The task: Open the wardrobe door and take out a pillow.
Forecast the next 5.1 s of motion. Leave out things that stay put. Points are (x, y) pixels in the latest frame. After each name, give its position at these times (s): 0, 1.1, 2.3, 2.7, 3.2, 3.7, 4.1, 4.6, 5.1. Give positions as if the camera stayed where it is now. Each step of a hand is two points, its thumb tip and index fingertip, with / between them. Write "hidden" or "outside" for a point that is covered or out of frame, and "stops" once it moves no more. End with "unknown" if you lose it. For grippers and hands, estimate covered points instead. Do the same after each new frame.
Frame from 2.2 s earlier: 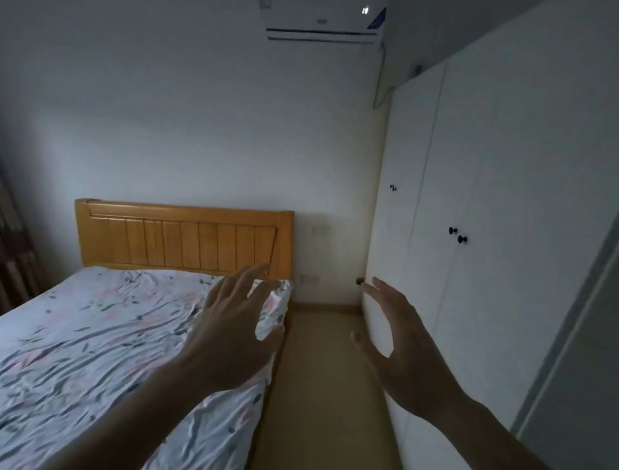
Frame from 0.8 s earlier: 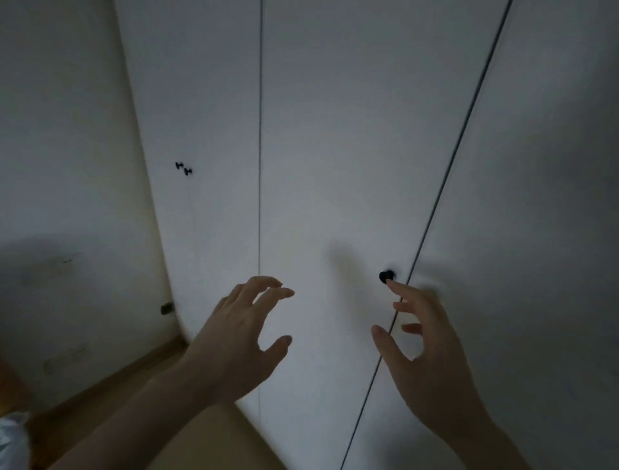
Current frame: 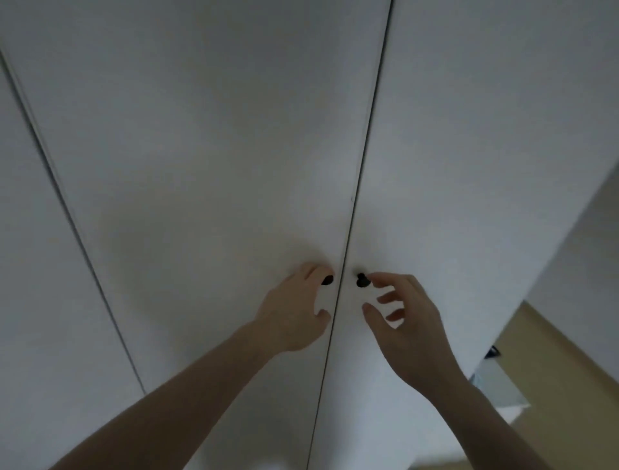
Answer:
white wardrobe door with black knob (left-hinged): (222, 242) outside hidden hidden hidden hidden hidden hidden hidden
white wardrobe door with black knob (right-hinged): (464, 233) (464, 233) (438, 256) (459, 281) (516, 384) outside outside stops
left hand: (327, 309)/(333, 273) outside (216, 419)/(214, 380) (238, 411)/(239, 376) (323, 434)/(317, 401) (358, 439)/(359, 415) (359, 409)/(359, 388) (357, 397)/(355, 381) (340, 408)/(342, 396)
right hand: (366, 307)/(368, 279) outside/(265, 461) (317, 353)/(318, 326) (330, 386)/(337, 371) outside outside outside/(486, 452) (420, 423)/(426, 412) (385, 424)/(401, 411)

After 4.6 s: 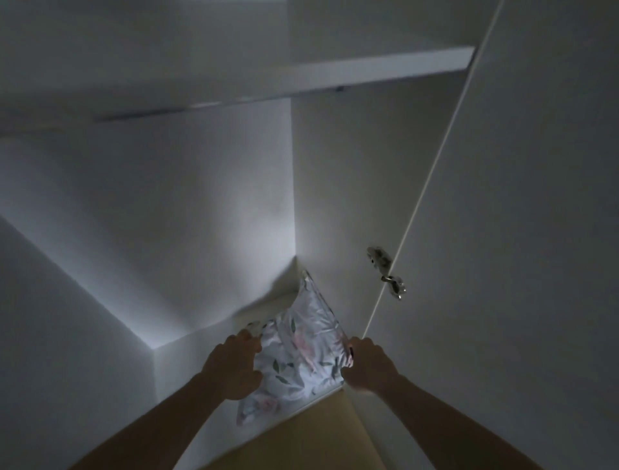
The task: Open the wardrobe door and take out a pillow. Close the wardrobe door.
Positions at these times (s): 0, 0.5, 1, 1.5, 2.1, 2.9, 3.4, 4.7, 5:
floral pillow: (295, 359) (295, 359) (291, 358) (287, 369) (312, 418) outside outside outside outside
left hand: (263, 368)/(262, 345) (269, 359)/(270, 344) (257, 364)/(258, 349) (252, 369)/(253, 359) (264, 391)/(270, 356) outside outside unknown
right hand: (343, 365)/(349, 346) (320, 353)/(335, 333) (311, 353)/(339, 338) (306, 373)/(309, 367) (333, 423)/(327, 406) outside outside outside outside

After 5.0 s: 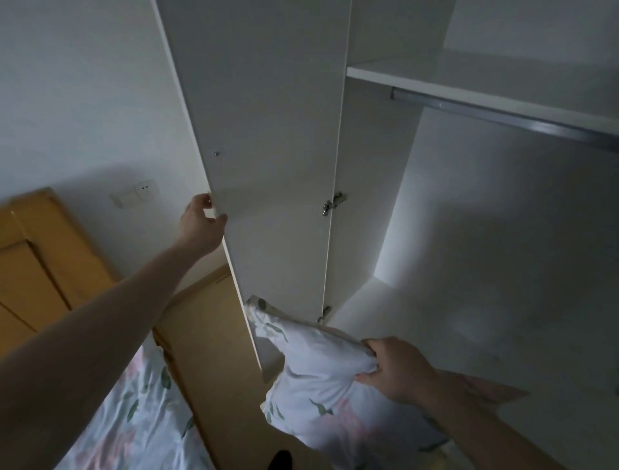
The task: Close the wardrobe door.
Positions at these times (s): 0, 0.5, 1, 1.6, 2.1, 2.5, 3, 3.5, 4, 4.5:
white wardrobe door with black knob (left-hinged): (276, 179) (300, 189) (371, 166) (402, 155) (420, 131) stops
white wardrobe door with black knob (right-hinged): outside outside outside outside outside outside outside outside (618, 223) outside
floral pillow: (343, 402) (363, 428) (399, 409) (397, 391) outside outside outside (352, 381) (377, 350) (448, 406)
left hand: (224, 216)/(211, 200) (283, 236)/(274, 237) (421, 231)/(404, 236) (440, 227)/(445, 216) (618, 415)/outside outside (618, 436)/outside (455, 239)/(471, 244) (443, 212)/(474, 213) (488, 198)/(550, 170)
right hand: (352, 374)/(366, 361) (367, 399)/(381, 384) (404, 383)/(418, 374) (413, 374)/(435, 375) outside outside outside (382, 381)/(408, 394) (419, 354)/(438, 359) (506, 404)/(535, 420)

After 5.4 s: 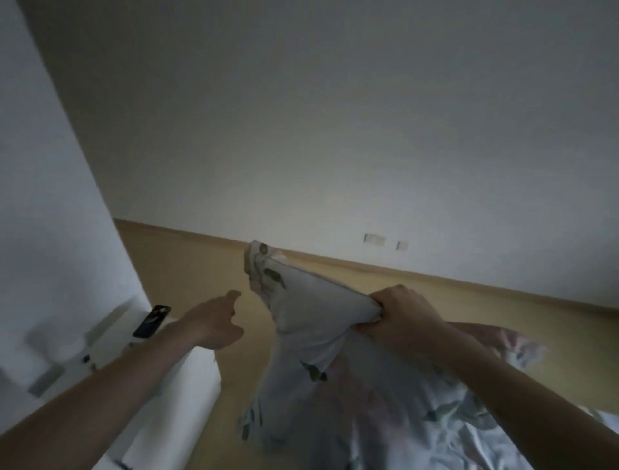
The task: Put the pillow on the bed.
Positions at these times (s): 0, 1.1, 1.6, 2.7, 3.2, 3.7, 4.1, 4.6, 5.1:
floral pillow: (363, 383) (461, 233) (474, 203) outside outside outside outside outside outside
left hand: (243, 328)/(242, 287) (432, 206)/(436, 211) (482, 182)/(479, 185) outside outside outside outside outside outside
right hand: (356, 323)/(372, 325) (522, 221)/(527, 229) (519, 202)/(548, 205) outside outside outside outside outside outside

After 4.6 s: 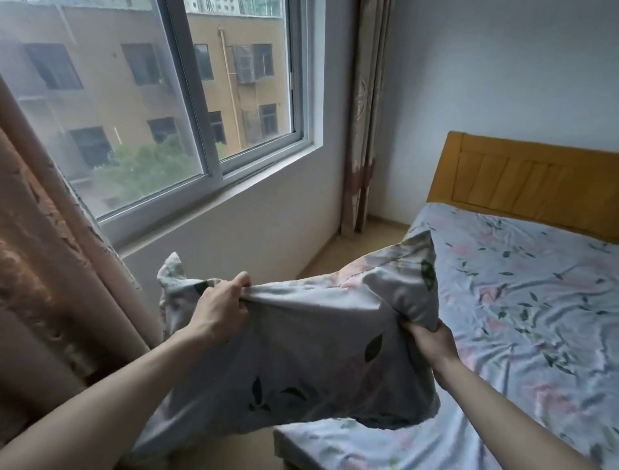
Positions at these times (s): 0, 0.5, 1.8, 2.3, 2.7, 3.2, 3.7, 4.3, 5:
floral pillow: (305, 354) (312, 285) (339, 224) (367, 209) (391, 192) (412, 189) (439, 195) (461, 213) (488, 220)
left hand: (238, 307)/(247, 292) (266, 230)/(276, 224) (319, 177)/(324, 175) (355, 162)/(361, 160) (380, 152)/(385, 150) (406, 151)/(410, 151) (436, 156)/(439, 156) (464, 178)/(466, 181) (485, 191)/(487, 192)
right hand: (399, 322)/(407, 320) (382, 279)/(425, 253) (365, 207)/(362, 200) (395, 191)/(396, 186) (419, 177)/(419, 170) (434, 176)/(434, 165) (465, 175)/(467, 175) (492, 194)/(491, 193) (514, 196)/(519, 192)

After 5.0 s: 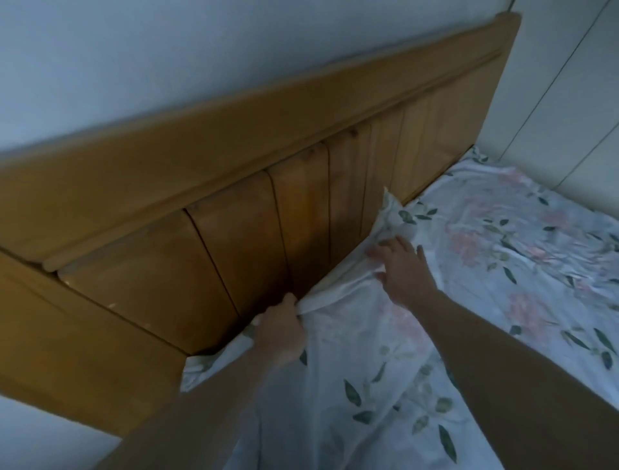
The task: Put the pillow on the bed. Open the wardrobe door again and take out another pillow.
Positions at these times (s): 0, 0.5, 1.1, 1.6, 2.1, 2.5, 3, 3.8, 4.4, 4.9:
floral pillow: (339, 339) (323, 333) stops
left hand: (299, 313)/(300, 306) (286, 398)/(289, 357) unknown
right hand: (379, 272)/(370, 250) (390, 371)/(387, 337) unknown

